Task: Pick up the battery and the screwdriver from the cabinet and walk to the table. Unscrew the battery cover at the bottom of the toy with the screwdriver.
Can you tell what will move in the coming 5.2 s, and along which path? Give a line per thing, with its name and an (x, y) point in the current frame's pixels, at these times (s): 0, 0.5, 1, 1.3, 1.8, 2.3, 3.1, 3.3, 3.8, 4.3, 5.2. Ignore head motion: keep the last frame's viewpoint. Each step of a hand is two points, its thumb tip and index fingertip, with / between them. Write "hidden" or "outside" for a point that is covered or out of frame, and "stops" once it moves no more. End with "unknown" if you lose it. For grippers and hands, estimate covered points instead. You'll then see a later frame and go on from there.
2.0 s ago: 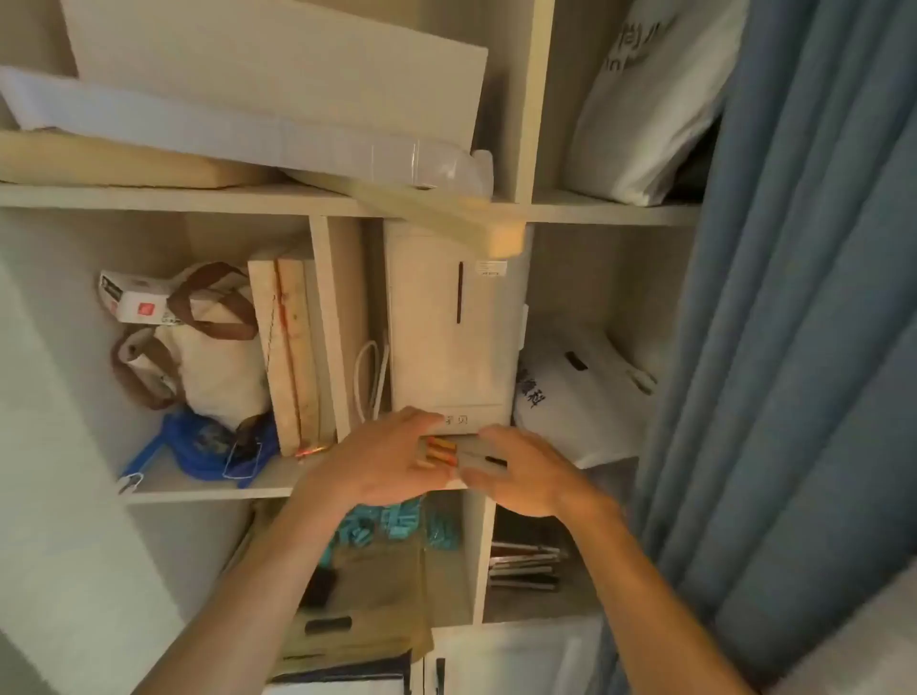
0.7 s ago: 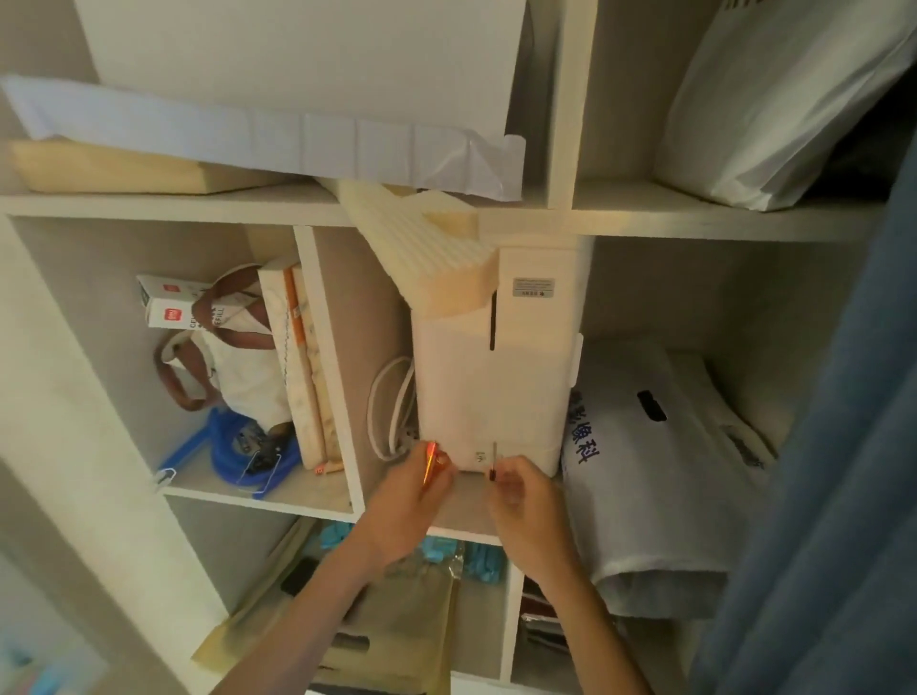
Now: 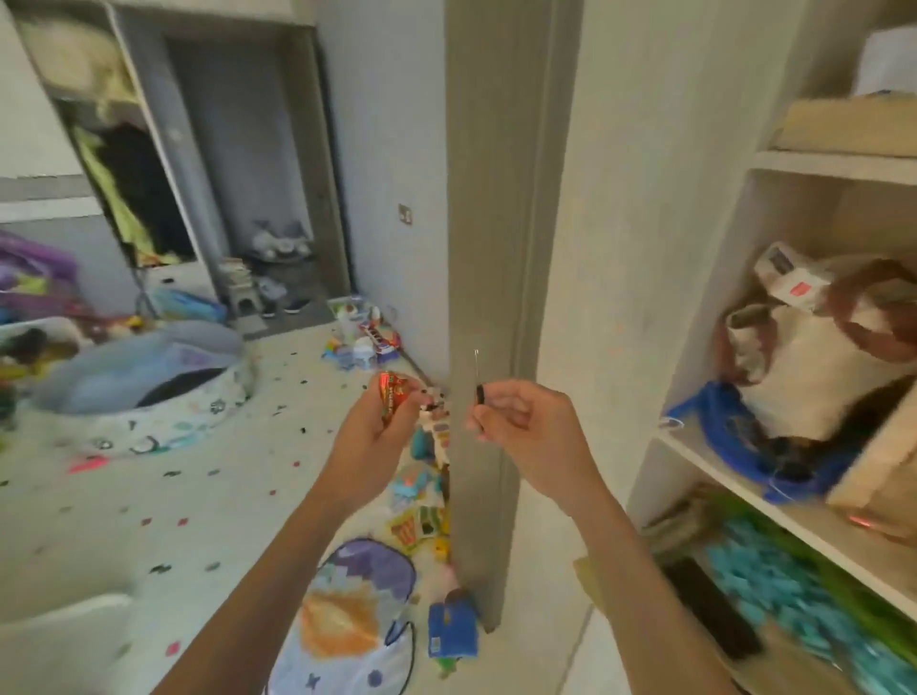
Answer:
small black screwdriver: (479, 387) (162, 339) (71, 270) (12, 264) outside outside outside outside outside outside outside
orange battery: (387, 396) (51, 362) (1, 290) outside outside outside outside outside outside stops
left hand: (416, 390)/(418, 396) (84, 353)/(93, 356) (24, 283)/(32, 290) outside outside outside outside outside outside outside outside
right hand: (478, 414)/(478, 403) (171, 356)/(171, 352) (79, 289)/(79, 281) (25, 278)/(24, 274) outside outside outside outside outside outside outside

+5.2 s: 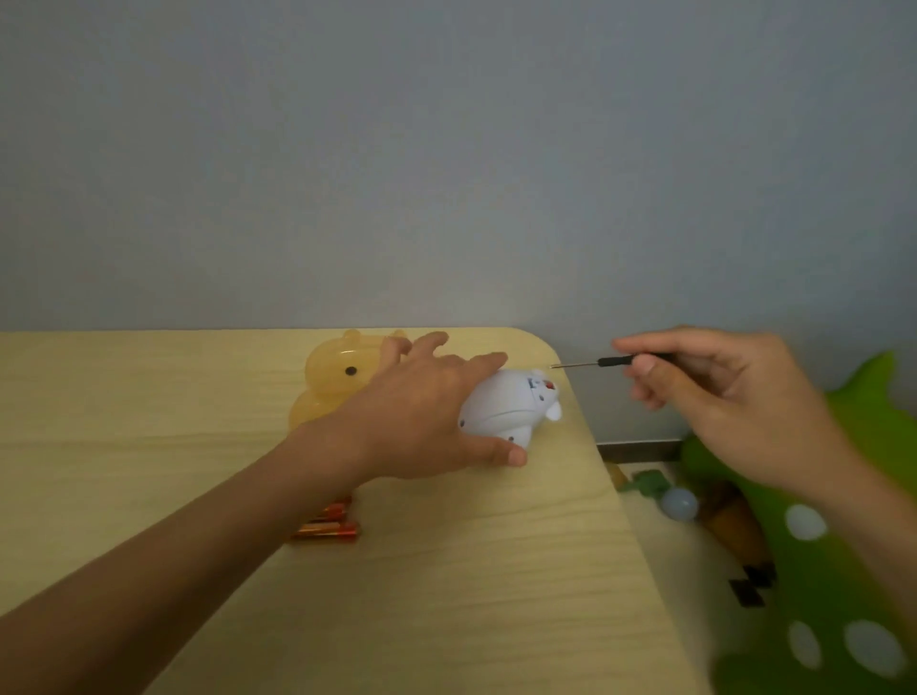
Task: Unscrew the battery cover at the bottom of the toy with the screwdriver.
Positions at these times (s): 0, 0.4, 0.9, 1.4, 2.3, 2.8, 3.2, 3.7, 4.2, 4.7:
small black screwdriver: (602, 363) (643, 410) (587, 548) (602, 565) (574, 557) (561, 581) (562, 564) (531, 465) (510, 491) (510, 491)
white toy airplane: (509, 407) (548, 460) (466, 538) (467, 536) (467, 531) (465, 526) (464, 526) (476, 531) (477, 527) (508, 505)
white battery cover: (502, 397) (548, 460) (475, 543) (479, 548) (477, 543) (469, 541) (467, 542) (481, 545) (483, 541) (518, 517)
left hand: (528, 450)/(506, 352) (562, 500)/(570, 410) (490, 612)/(485, 480) (492, 614)/(491, 482) (492, 607)/(491, 477) (487, 603)/(485, 474) (490, 606)/(490, 473) (502, 620)/(504, 494) (506, 617)/(506, 483) (523, 571)/(528, 458)
right hand: (640, 361)/(617, 342) (683, 403)/(666, 389) (620, 521)/(614, 500) (640, 523)/(624, 500) (620, 496)/(585, 481) (589, 517)/(608, 528) (587, 507)/(617, 524) (547, 449)/(543, 449) (552, 479)/(543, 447) (553, 546)/(534, 441)

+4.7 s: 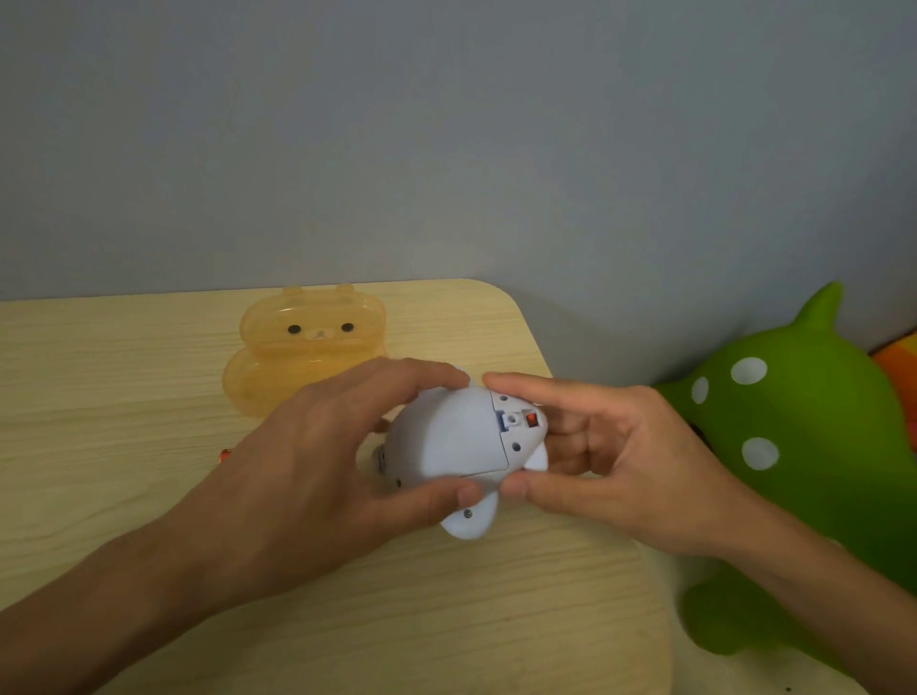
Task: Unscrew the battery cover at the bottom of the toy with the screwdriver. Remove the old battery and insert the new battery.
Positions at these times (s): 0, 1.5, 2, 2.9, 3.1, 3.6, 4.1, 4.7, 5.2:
white toy airplane: (461, 444) (423, 488) (423, 492) (428, 490) (427, 490) (440, 490) (444, 483) (440, 494) (438, 489)
white battery cover: (456, 433) (93, 463) (82, 477) stops
purple battery: hidden (389, 469) (389, 469) (370, 303) (362, 339) (342, 363) stops
left hand: (477, 506)/(479, 391) (144, 510)/(175, 423) (422, 540)/(434, 454) (374, 322)/(383, 294) (360, 345)/(379, 326) (441, 505)/(457, 478) (449, 536)/(421, 489) (445, 544)/(464, 487) (444, 541)/(465, 478)
right hand: (510, 482)/(486, 377) (475, 530)/(441, 415) (467, 529)/(443, 418) (483, 524)/(462, 419) (481, 523)/(457, 417) (482, 520)/(461, 416) (482, 511)/(464, 412) (476, 519)/(455, 420) (485, 514)/(464, 413)

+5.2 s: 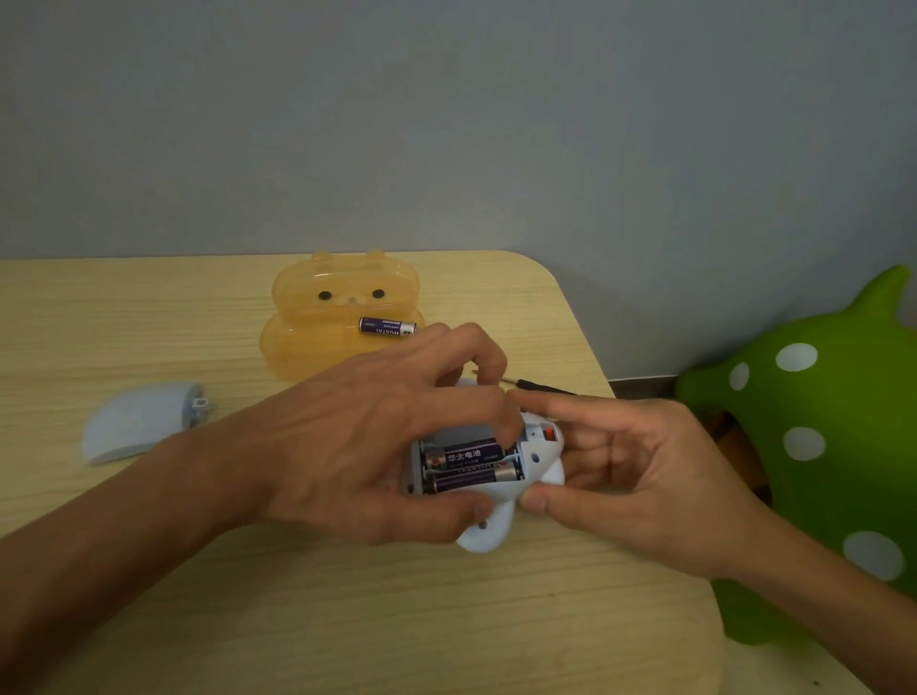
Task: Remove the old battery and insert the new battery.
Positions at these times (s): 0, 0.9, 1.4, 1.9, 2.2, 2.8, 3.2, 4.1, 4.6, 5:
purple battery: (464, 456) (453, 428) (455, 396) (391, 333) (389, 336) (386, 343) stops
purple battery: (471, 479) (471, 479) (471, 479) (471, 479) (471, 479) (461, 475) (445, 351) (378, 355) stops
orange battery: (296, 418) (296, 418) (296, 418) (296, 418) (296, 418) (296, 418) (296, 418) (299, 419) (308, 393) (446, 385)
left hand: (488, 513)/(510, 450) (469, 445)/(462, 425) (429, 402)/(429, 397) (395, 339)/(394, 325) (492, 459)/(495, 429) (514, 527)/(491, 476) (454, 351)/(451, 300) (305, 424)/(323, 408) (318, 399)/(323, 386) (449, 393)/(468, 355)

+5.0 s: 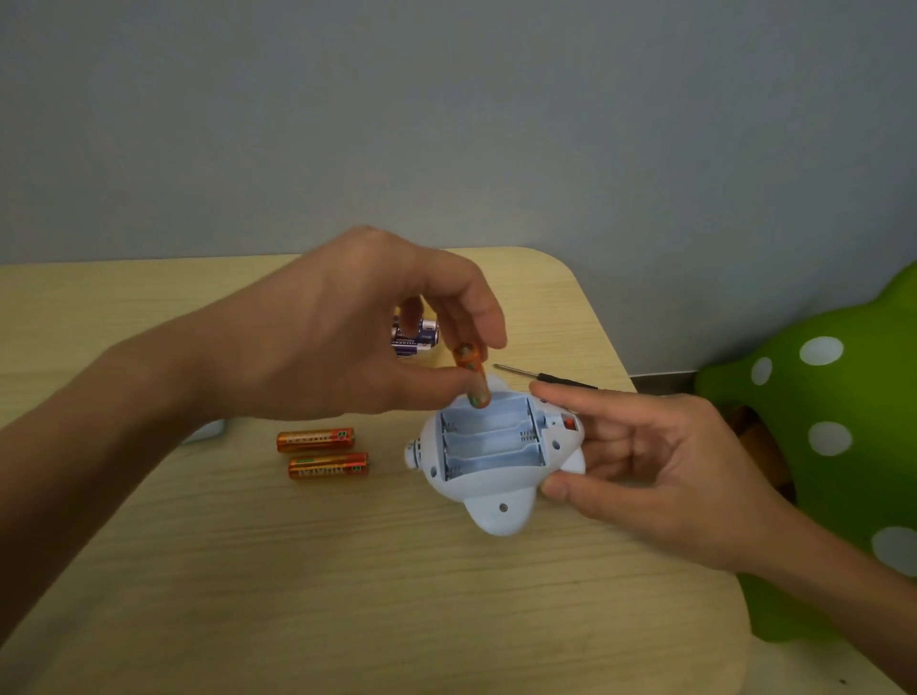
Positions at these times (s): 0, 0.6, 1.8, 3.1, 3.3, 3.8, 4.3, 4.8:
white toy airplane: (494, 447) (496, 454) (491, 447) (496, 439) (495, 441) (504, 467) (525, 446) (496, 443)
orange battery: (471, 375) (508, 413) (486, 414) stops
orange battery: (315, 440) hidden (391, 378) (488, 437) stops
orange battery: (328, 466) (328, 466) (328, 466) (328, 466) (350, 465) (532, 431) (511, 447) (494, 460)
left hand: (474, 384)/(493, 347) (508, 424)/(518, 409) (407, 386)/(433, 341) (346, 470)/(353, 435) (365, 477)/(379, 457) (538, 439)/(551, 411) (528, 475)/(520, 458) (292, 416)/(298, 396)

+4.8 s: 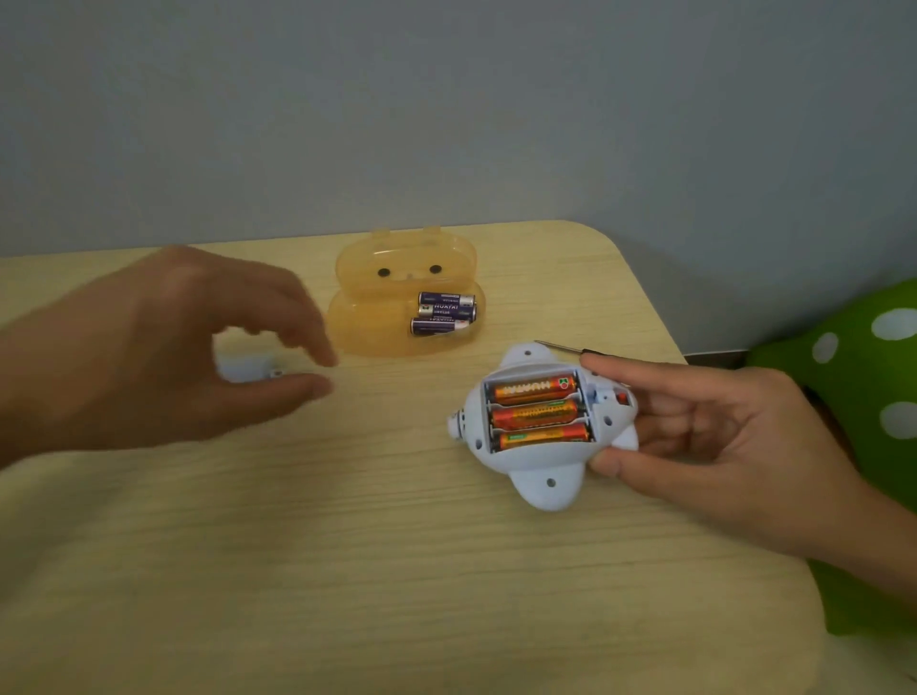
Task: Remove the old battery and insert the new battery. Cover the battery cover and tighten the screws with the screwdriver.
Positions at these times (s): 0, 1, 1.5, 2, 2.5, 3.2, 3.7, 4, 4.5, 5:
small black screwdriver: (577, 351) (577, 351) (577, 351) (577, 351) (577, 351) (577, 351) (644, 332) (641, 350) (636, 375) (626, 371)
white toy airplane: (543, 420) (551, 432) (548, 428) (544, 430) (540, 426) (530, 431) (497, 398) stops
white battery cover: (246, 368) (556, 349) (553, 397) (534, 403) (531, 407) (530, 421) (503, 392) stops
left hand: (338, 391)/(341, 372) (551, 403)/(585, 297) (553, 455)/(564, 343) (539, 471)/(552, 368) (515, 468)/(542, 370) (523, 498)/(529, 365) (496, 458)/(503, 336) stops
right hand: (608, 465)/(584, 350) (601, 462)/(580, 354) (594, 460)/(574, 353) (621, 377)/(567, 367) (607, 405)/(570, 379) (630, 379)/(627, 336) (702, 313)/(703, 301) unknown

